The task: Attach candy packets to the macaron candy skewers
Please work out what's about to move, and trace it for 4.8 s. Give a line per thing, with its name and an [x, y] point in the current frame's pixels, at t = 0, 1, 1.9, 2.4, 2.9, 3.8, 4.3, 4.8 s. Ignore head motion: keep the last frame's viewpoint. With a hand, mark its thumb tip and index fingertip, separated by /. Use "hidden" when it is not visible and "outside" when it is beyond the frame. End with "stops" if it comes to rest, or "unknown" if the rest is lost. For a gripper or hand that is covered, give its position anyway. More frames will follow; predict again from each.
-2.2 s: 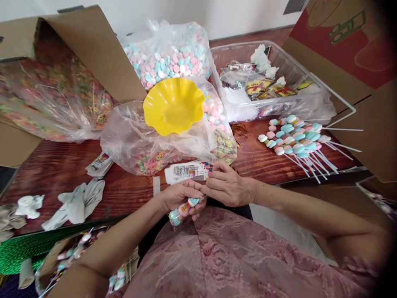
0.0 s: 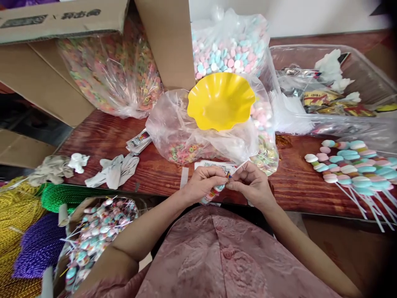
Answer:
wrapped macaron candy skewer: [215, 190] [215, 189] [210, 200] [203, 207] [202, 211] [226, 175] [197, 180] hidden
gold twist tie: [228, 175] [224, 172] [226, 187] [222, 206] [224, 225] hidden hidden hidden
left hand: [229, 182]/[226, 183] [227, 176]/[228, 179] [227, 199]/[225, 198] [223, 221]/[222, 215] [220, 232]/[221, 222] [240, 210]/[234, 221] [211, 192]/[214, 182] [151, 203]/[157, 198]
right hand: [226, 185]/[236, 178] [231, 176]/[222, 175] [234, 197]/[231, 202] [236, 219]/[221, 218] [226, 216]/[223, 220] [231, 169]/[230, 178] [203, 175]/[198, 181] [228, 189]/[222, 189]

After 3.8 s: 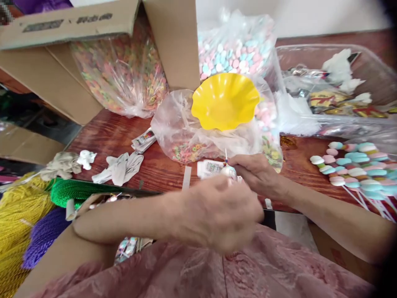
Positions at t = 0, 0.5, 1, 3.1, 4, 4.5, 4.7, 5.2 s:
wrapped macaron candy skewer: [229, 173] [201, 178] hidden hidden hidden hidden hidden hidden
pastel macaron candy skewer: hidden hidden hidden [289, 170] [253, 180] [247, 181] stops
printed clear candy packet: [213, 169] [213, 169] [213, 169] [229, 165] stops
left hand: [242, 207]/[236, 217] [214, 190]/[216, 180] [155, 199]/[160, 194] [218, 173]/[219, 176] stops
right hand: [234, 167]/[233, 177] [206, 173]/[201, 178] [230, 188]/[225, 188] [310, 187]/[307, 183] [282, 193]/[275, 190] [277, 192]/[266, 187] [280, 192]/[270, 185] [281, 190]/[273, 185]

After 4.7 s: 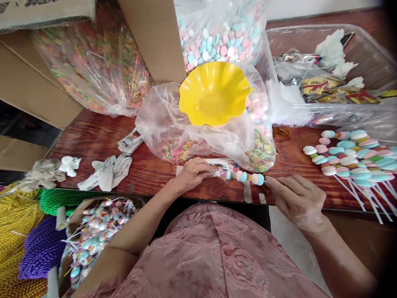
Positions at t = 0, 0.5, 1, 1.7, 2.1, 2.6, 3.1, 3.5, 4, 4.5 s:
pastel macaron candy skewer: [241, 176] [241, 176] [236, 177] [238, 181] [235, 180] [233, 177] [228, 174] [224, 172] [218, 173] [215, 171]
left hand: [213, 173]/[212, 176] [212, 173]/[212, 175] [215, 175]/[213, 175] [216, 174]/[217, 174] [215, 175]/[215, 177] [215, 176]/[216, 178] [216, 176]/[216, 174] [217, 174]/[217, 173] [217, 175]/[215, 171] [228, 176]/[221, 175]
right hand: [273, 187]/[262, 182] [273, 185]/[265, 181] [266, 186]/[257, 181] [273, 193]/[264, 190] [265, 190]/[258, 188] [261, 184]/[256, 182] [258, 180]/[254, 182] [253, 182]/[247, 181] [242, 180]/[240, 184] [241, 172]/[237, 176]

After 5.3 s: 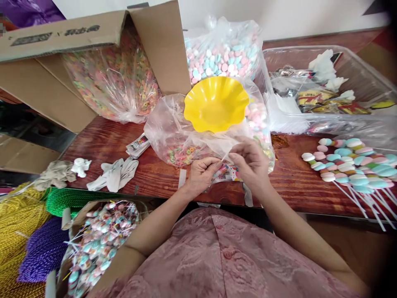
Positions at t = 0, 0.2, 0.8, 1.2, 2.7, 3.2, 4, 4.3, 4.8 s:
pastel macaron candy skewer: [212, 175] [216, 178] [227, 190] [209, 195] [223, 186] [218, 189] [233, 187] [215, 192] [219, 192]
printed clear candy packet: [213, 174] [217, 178] [227, 192] [208, 197] [223, 186] [217, 191] [232, 189] [215, 194] [219, 194]
gold twist tie: hidden hidden hidden hidden hidden hidden [247, 177] [229, 178] [227, 174]
left hand: [225, 161]/[227, 165] [229, 160]/[229, 163] [231, 169]/[236, 168] [225, 177]/[224, 183] [237, 185]/[234, 190] [229, 181]/[226, 181] [245, 180]/[245, 181] [228, 177]/[227, 178] [231, 176]/[231, 177]
right hand: [232, 155]/[232, 147] [223, 170]/[224, 171] [229, 166]/[223, 165] [230, 178]/[219, 177] [281, 157]/[277, 158] [296, 162]/[295, 168] [254, 179]/[255, 188] [231, 186]/[237, 192] [235, 182]/[226, 178]

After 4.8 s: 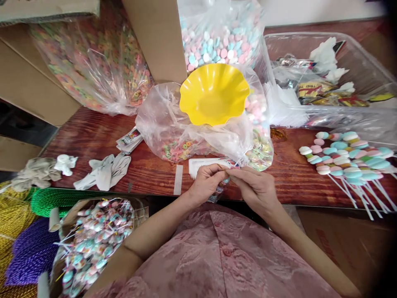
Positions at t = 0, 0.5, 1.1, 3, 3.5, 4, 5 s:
pastel macaron candy skewer: [218, 190] [214, 189] [213, 192] [208, 161] [190, 209] hidden hidden
printed clear candy packet: [217, 191] [213, 191] [212, 193] [208, 161] [190, 209] hidden hidden
left hand: [230, 172]/[230, 173] [226, 172]/[225, 171] [230, 184]/[224, 185] [213, 177]/[219, 169] [155, 206]/[169, 202] unknown
right hand: [235, 179]/[225, 175] [227, 176]/[224, 164] [233, 183]/[230, 185] [213, 174]/[209, 175] [177, 200]/[174, 205] [231, 190]/[226, 193] [361, 187]/[355, 188]

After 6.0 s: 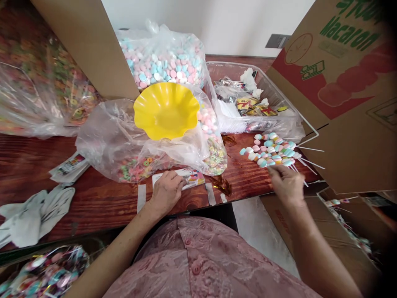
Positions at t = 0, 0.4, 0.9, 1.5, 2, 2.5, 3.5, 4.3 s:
pastel macaron candy skewer: [256, 158] [256, 158] [259, 159] [209, 179] [201, 184] [194, 191] [185, 198] [177, 204]
printed clear candy packet: [185, 178] [185, 178] [186, 179] [184, 179] [186, 182] [185, 188] [182, 197] [180, 201]
left hand: [183, 181]/[182, 184] [182, 182]/[182, 184] [179, 181]/[181, 185] [180, 181]/[179, 184] [182, 185]/[183, 188] [187, 190]/[186, 183] [191, 215]/[180, 208] [189, 216]/[181, 209]

